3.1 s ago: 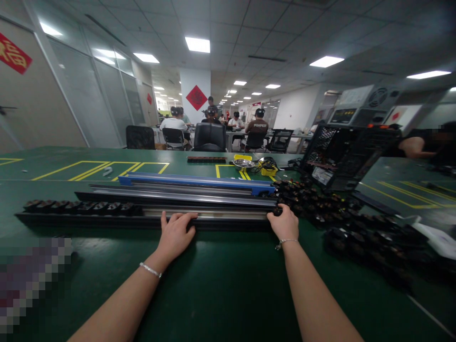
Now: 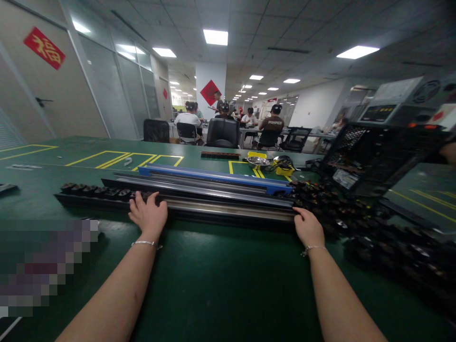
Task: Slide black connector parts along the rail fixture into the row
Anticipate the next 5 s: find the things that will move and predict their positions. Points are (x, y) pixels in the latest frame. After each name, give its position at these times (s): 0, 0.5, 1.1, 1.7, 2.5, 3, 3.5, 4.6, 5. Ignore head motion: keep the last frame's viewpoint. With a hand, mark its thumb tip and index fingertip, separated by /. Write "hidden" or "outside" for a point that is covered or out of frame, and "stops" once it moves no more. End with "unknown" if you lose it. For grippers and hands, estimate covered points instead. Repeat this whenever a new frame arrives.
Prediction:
black connector block: (145, 198) (150, 198) (154, 199) (158, 199) (162, 199) (164, 199) (165, 200) (171, 200) (173, 201)
left hand: (163, 201)/(157, 194) (164, 201)/(159, 196) (164, 201)/(162, 197) (168, 202)/(166, 198) (170, 202)/(169, 197) (172, 203)/(171, 198) (171, 202)/(156, 194) (162, 200)/(166, 198) (164, 200)/(168, 200)
right hand: (299, 216)/(292, 210) (298, 216)/(292, 209) (298, 219)/(293, 210) (298, 218)/(293, 210) (301, 219)/(293, 209) (300, 219)/(293, 210) (300, 218)/(293, 210) (307, 216)/(299, 210) (308, 216)/(302, 213)

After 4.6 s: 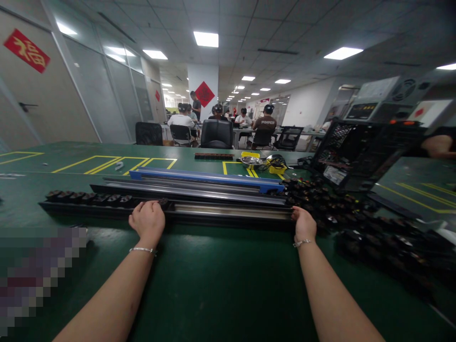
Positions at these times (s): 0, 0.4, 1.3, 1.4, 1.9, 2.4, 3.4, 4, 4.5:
black connector block: (163, 203) (166, 204) (174, 203) (174, 204) (178, 204) (185, 204) (200, 206) (209, 206) (213, 207)
left hand: (154, 204)/(159, 202) (156, 203)/(161, 204) (166, 203)/(169, 207) (167, 203)/(169, 206) (171, 204)/(173, 208) (177, 205)/(179, 208) (194, 212)/(195, 208) (202, 216)/(205, 210) (204, 219)/(209, 210)

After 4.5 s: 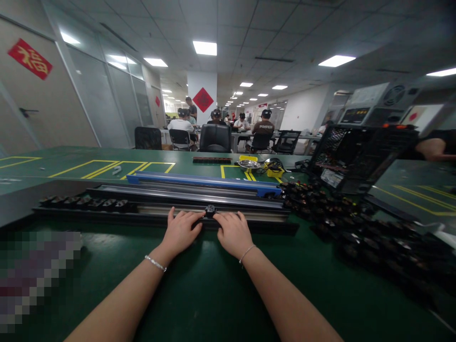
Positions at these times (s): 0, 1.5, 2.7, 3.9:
black connector block: (210, 211) (222, 211) (234, 211) (249, 212)
right hand: (221, 228)/(212, 217) (230, 225)/(225, 219) (230, 213)/(234, 205) (245, 214)/(245, 211)

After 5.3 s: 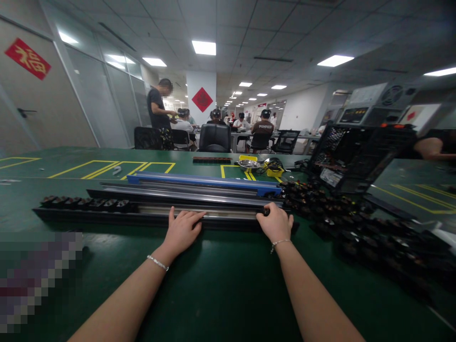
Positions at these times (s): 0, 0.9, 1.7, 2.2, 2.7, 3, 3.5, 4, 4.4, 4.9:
black connector block: (266, 211) (269, 212) (276, 211) (281, 211) (284, 211) (287, 212) (289, 211) (292, 211) stops
right hand: (261, 215)/(263, 211) (262, 211)/(267, 216) (270, 212)/(281, 208) (274, 212)/(285, 208) (278, 212)/(286, 208) (281, 212)/(286, 208) (285, 213)/(288, 208) (288, 213)/(291, 208) (288, 213)/(292, 209) (292, 214)/(297, 209)

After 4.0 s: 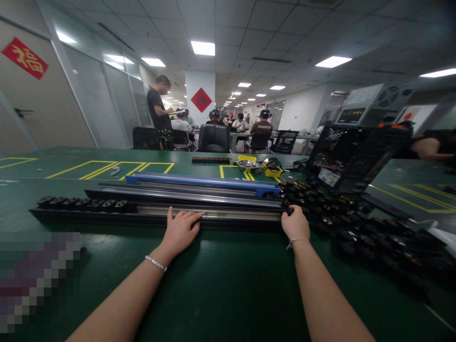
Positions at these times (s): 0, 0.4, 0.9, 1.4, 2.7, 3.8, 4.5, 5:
black connector block: (290, 211) (291, 210) (293, 211) (315, 211) hidden hidden hidden hidden
black connector block: (120, 204) (120, 204) (120, 204) (120, 204) (120, 204) (128, 207) (135, 207) (137, 206)
left hand: (198, 222)/(205, 213) (198, 222)/(205, 213) (198, 222)/(205, 214) (197, 222)/(204, 214) (137, 207)/(118, 201) (136, 208)/(121, 205) (140, 208)/(131, 205) (144, 208)/(135, 205)
right hand: (286, 213)/(290, 208) (286, 213)/(291, 208) (291, 214)/(295, 209) (310, 212)/(318, 207) (296, 208)/(295, 202) (280, 212)/(274, 209) stops

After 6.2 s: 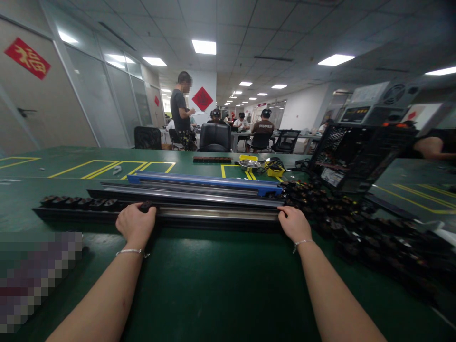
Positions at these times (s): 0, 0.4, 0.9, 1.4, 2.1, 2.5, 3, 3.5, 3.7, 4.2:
black connector block: (145, 207) (147, 206) (150, 207) (155, 207) (159, 206) (160, 207) (163, 207) (167, 207) (169, 206) (172, 207)
left hand: (152, 206)/(143, 205) (154, 207)/(145, 206) (157, 207)/(149, 206) (160, 208)/(153, 207) (165, 208)/(157, 207) (166, 208)/(158, 207) (169, 208)/(161, 208) (172, 209)/(164, 208) (174, 208)/(166, 208) (177, 209)/(169, 209)

